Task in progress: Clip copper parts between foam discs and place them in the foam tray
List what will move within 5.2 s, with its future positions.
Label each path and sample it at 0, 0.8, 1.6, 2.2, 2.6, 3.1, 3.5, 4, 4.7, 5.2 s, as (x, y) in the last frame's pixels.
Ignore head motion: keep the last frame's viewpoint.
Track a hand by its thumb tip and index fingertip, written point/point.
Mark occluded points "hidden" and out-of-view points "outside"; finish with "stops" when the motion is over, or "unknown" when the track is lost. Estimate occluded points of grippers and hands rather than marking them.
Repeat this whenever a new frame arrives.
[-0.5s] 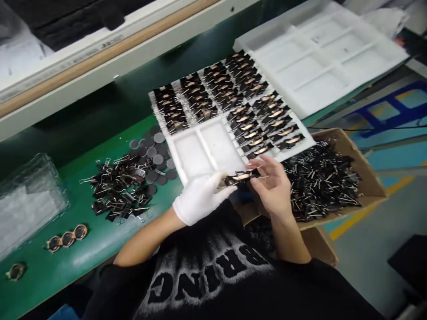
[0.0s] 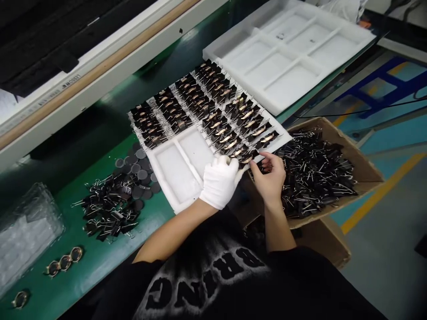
round copper case: (77, 254) (77, 254) (77, 254) (77, 254) (77, 254) (77, 254) (77, 254) (72, 252) (132, 220) (133, 207)
dark foam disc: hidden hidden hidden hidden hidden hidden hidden (143, 198) (132, 220) (133, 206)
left hand: (246, 168)/(233, 167) (243, 165)/(231, 161) (235, 170)/(227, 170) (226, 168)/(225, 169) (236, 178)/(231, 169) (150, 214)/(146, 203) (88, 261)/(67, 259) (82, 252)/(68, 252) (137, 222)/(132, 215) (117, 190)/(108, 183)
right hand: (252, 161)/(259, 153) (252, 159)/(255, 154) (251, 161)/(247, 154) (251, 159)/(245, 155) (249, 162)/(250, 149) (182, 192)/(174, 190) (154, 206)/(149, 201) (142, 202)/(140, 194) (127, 221)/(131, 212) (126, 207)/(136, 202)

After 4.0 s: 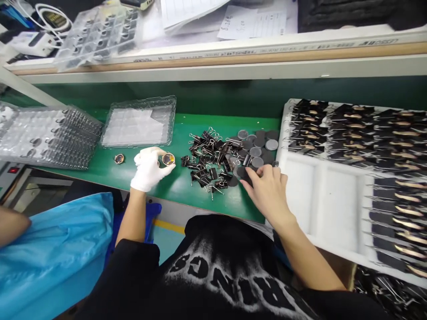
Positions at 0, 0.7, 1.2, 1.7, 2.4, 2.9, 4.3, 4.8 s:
round copper case: (168, 159) (242, 188) (264, 184) (265, 189) (260, 195) (274, 183) (271, 189) (267, 199)
dark foam disc: (248, 176) (243, 189) (264, 183) (264, 191) (258, 198) (272, 183) (267, 188) (265, 201)
black binder clip: hidden hidden hidden (265, 179) (255, 187) (261, 185) (278, 179) (288, 190)
black binder clip: hidden hidden hidden hidden hidden hidden (240, 185) (253, 190)
left hand: (173, 165)/(166, 156) (243, 194)/(242, 184) (238, 150)/(235, 138) (254, 169)/(260, 155) (244, 200)/(227, 196) (246, 191)/(233, 198) (245, 165)/(234, 176) (247, 204)/(224, 199)
right hand: (245, 178)/(248, 170) (246, 188)/(248, 183) (268, 182)/(261, 180) (264, 192)/(261, 186) (258, 198)/(254, 192) (275, 181)/(270, 177) (272, 187)/(257, 183) (262, 203)/(254, 198)

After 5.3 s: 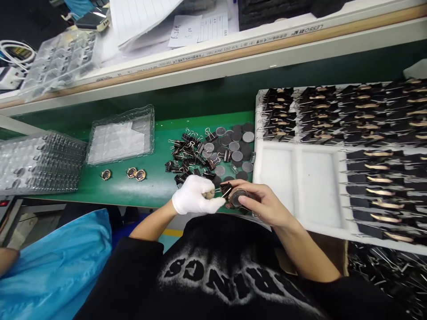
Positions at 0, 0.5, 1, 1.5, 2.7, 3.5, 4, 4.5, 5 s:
round copper case: (238, 196) (249, 200) (257, 203) (324, 152) stops
dark foam disc: (238, 196) (249, 201) (256, 204) (319, 153) hidden hidden hidden hidden hidden
black binder clip: (254, 190) (265, 198) (276, 204) (366, 154) hidden (335, 151) stops
black binder clip: (226, 189) (235, 201) (245, 202) (306, 151) (312, 151) stops
round copper case: (141, 174) (141, 174) (141, 174) (141, 174) hidden (195, 179) (233, 198) (240, 189) (236, 193)
dark foam disc: hidden hidden hidden hidden hidden (227, 181) (234, 197) (240, 189) (236, 196)
left hand: (222, 199)/(204, 199) (226, 208)/(205, 204) (238, 208)/(218, 204) (316, 159)/(296, 163) (159, 167)/(147, 158) (202, 184)/(193, 172) (237, 205)/(231, 189) (217, 159)/(208, 159) (226, 199)/(210, 189)
right hand: (237, 196)/(229, 200) (248, 207)/(239, 203) (252, 208)/(242, 205) (317, 199)/(344, 189) (269, 196)/(266, 187) (231, 181)/(227, 184) (231, 198)/(229, 190) (240, 185)/(238, 186) (233, 196)/(232, 191)

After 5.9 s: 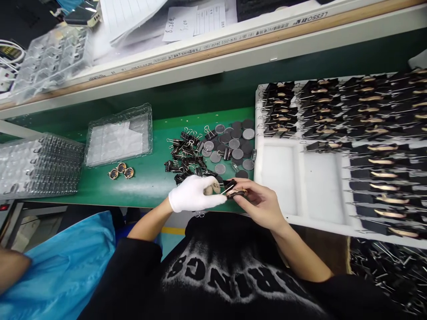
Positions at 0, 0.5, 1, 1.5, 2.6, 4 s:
round copper case: (238, 193) (239, 194) (256, 203) (246, 199) (274, 189) (227, 143)
dark foam disc: (238, 196) (239, 197) (257, 206) (247, 203) (273, 189) (227, 143)
black binder clip: (228, 187) (229, 188) (245, 197) (237, 195) (243, 194) (170, 128)
right hand: (234, 196)/(232, 190) (234, 196)/(233, 191) (256, 209)/(254, 202) (247, 204)/(245, 197) (272, 189)/(269, 186) (222, 140)/(225, 140)

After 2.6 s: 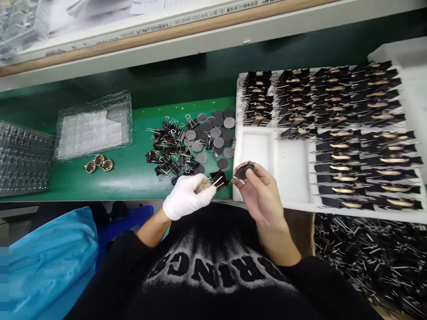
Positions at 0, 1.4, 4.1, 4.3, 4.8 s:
round copper case: (244, 172) (203, 129) hidden (163, 117) (163, 118)
dark foam disc: (244, 172) (203, 129) hidden (163, 117) (162, 118)
black binder clip: (219, 180) (148, 117) (159, 123) stops
left hand: (212, 188)/(202, 193) (142, 109)/(143, 118) (143, 102)/(140, 108) (141, 105)/(138, 106) (137, 102)/(139, 109)
right hand: (243, 171)/(241, 169) (199, 127)/(201, 127) unknown

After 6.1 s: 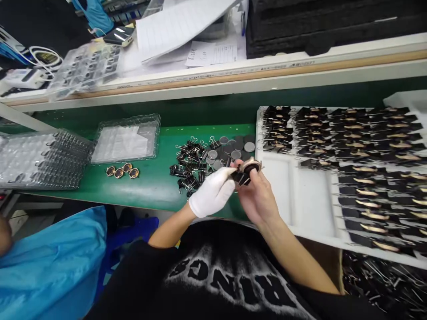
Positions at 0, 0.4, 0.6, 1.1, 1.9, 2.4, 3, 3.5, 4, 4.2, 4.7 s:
round copper case: (250, 167) (259, 204) (233, 205) (239, 209) (250, 195) (250, 197) (334, 174) (325, 173) (314, 176) stops
dark foam disc: (250, 169) (259, 205) (234, 210) (240, 213) (250, 197) (250, 200) (333, 175) hidden hidden hidden hidden
black binder clip: (241, 176) (254, 211) (231, 217) (242, 209) (262, 195) (261, 199) (351, 179) hidden hidden hidden hidden
black binder clip: hidden (192, 195) (195, 196) (230, 203) (236, 198) (238, 201) (319, 173) (310, 172) (303, 176) stops
round copper case: (134, 173) (134, 173) (134, 173) (134, 173) (134, 173) (134, 173) (134, 173) (134, 173) (134, 173) (134, 173) (165, 176)
round copper case: (127, 167) (127, 167) (127, 167) (127, 167) (127, 167) (127, 167) (127, 167) (127, 167) (127, 167) (127, 167) (159, 168)
round copper case: (119, 172) (119, 172) (119, 172) (119, 172) (119, 172) (119, 172) (119, 172) (119, 172) (119, 172) (119, 172) (153, 175)
round copper case: (111, 171) (111, 171) (111, 171) (111, 171) (111, 171) (111, 171) (111, 171) (111, 171) (111, 171) (111, 171) (147, 174)
left hand: (230, 176)/(234, 169) (197, 198)/(190, 189) (196, 198)/(191, 200) (227, 214)/(206, 207) (229, 207)/(216, 205) (233, 210)/(219, 204) (260, 210)/(261, 206) (246, 215)/(245, 213) (131, 172)/(128, 167) (99, 170)/(104, 168) (169, 178)/(163, 167)
right hand: (248, 169)/(240, 165) (257, 203)/(253, 202) (231, 209)/(227, 208) (238, 214)/(231, 212) (249, 200)/(242, 197) (251, 202)/(244, 201) (326, 178)/(321, 174) (325, 172)/(323, 173) (276, 201)/(268, 187) (244, 204)/(238, 198) (229, 192)/(229, 185)

